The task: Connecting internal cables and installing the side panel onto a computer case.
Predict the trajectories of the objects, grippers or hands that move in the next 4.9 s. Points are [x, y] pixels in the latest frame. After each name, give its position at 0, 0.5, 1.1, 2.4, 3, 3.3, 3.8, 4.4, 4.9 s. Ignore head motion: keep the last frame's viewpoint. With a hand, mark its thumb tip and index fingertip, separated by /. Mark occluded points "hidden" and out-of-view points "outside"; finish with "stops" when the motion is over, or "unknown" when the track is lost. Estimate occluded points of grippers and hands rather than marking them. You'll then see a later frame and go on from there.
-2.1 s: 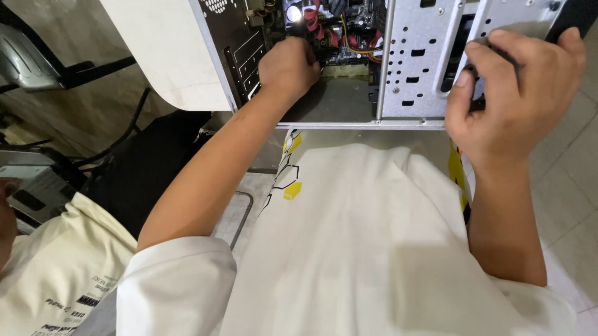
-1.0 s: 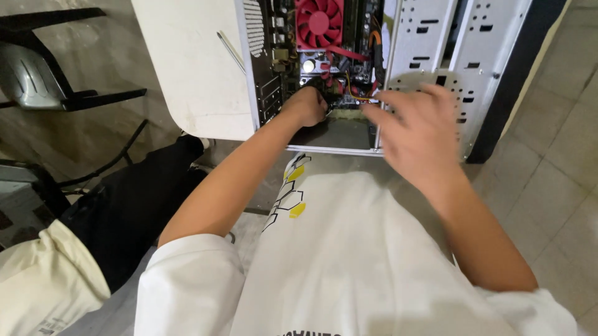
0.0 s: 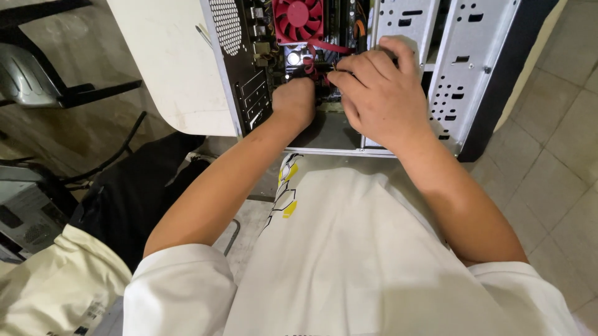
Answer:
left hand: [302, 104]/[308, 99] [317, 99]/[309, 96] [319, 100]/[307, 97] [306, 105]/[304, 104] [310, 104]/[301, 102] [311, 103]/[301, 101] [300, 98]/[302, 101] [303, 101]/[302, 98] [307, 103]/[302, 104]

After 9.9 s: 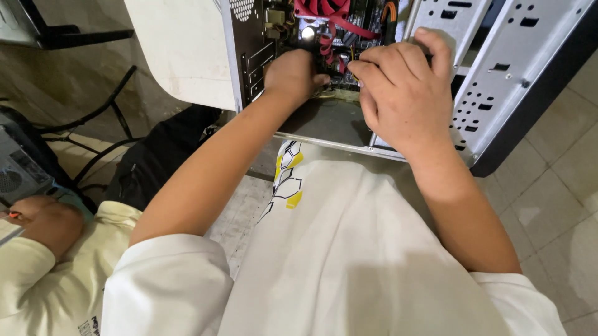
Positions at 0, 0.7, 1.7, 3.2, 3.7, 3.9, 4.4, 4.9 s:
left hand: [328, 80]/[310, 79] [313, 87]/[320, 86] [313, 87]/[314, 87] [317, 88]/[313, 87] [317, 84]/[312, 87] stops

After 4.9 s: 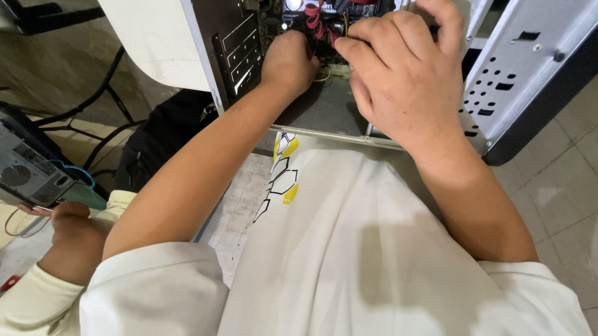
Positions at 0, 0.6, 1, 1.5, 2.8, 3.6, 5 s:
left hand: [313, 58]/[306, 64] [311, 56]/[307, 61] [313, 63]/[303, 69] [312, 58]/[306, 62] [312, 60]/[322, 57] [306, 67]/[314, 64] [297, 67]/[309, 67]

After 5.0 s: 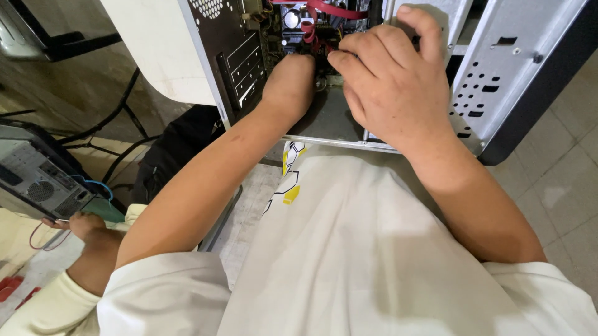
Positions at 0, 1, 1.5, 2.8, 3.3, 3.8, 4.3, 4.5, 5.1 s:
red coiled SATA cable: [309, 33] [309, 29] [310, 29] [308, 31] [308, 29] [312, 33] [308, 36] [308, 36] [330, 29]
left hand: [297, 79]/[309, 78] [309, 73]/[320, 72] [310, 68]/[317, 65] [324, 73]/[330, 74] [319, 74]/[326, 80] [300, 83]/[311, 87] [261, 108]/[262, 96] [252, 112]/[260, 98] [246, 115]/[257, 105]
right hand: [353, 62]/[336, 53] [352, 61]/[337, 54] [353, 63]/[337, 54] [348, 62]/[336, 58] [349, 67]/[335, 57] [354, 63]/[333, 56] [343, 58]/[327, 59] [313, 78]/[316, 74] [318, 76]/[326, 70]

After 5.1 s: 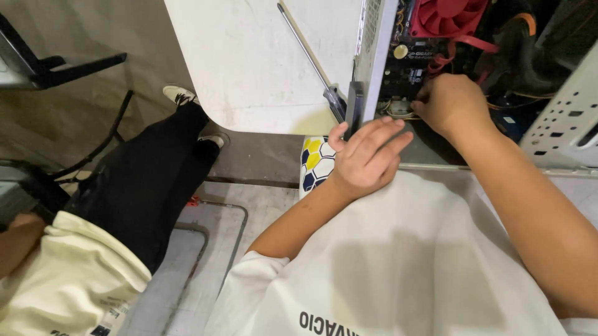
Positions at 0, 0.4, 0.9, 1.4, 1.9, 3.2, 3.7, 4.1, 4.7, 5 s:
left hand: [395, 147]/[414, 137] [391, 138]/[410, 136] [389, 143]/[409, 138] [391, 136]/[409, 136] [393, 133]/[408, 135] [404, 151]/[416, 138] [407, 151]/[418, 135] [402, 147]/[416, 134] [410, 145]/[423, 131] [410, 116]/[410, 121]
right hand: [417, 103]/[421, 96] [428, 104]/[435, 117] [423, 106]/[431, 115] [420, 104]/[432, 113] [420, 103]/[428, 111] [421, 96]/[418, 105] [456, 90]/[450, 92] [445, 98]/[433, 97] [437, 92]/[428, 94] [437, 87]/[433, 92]

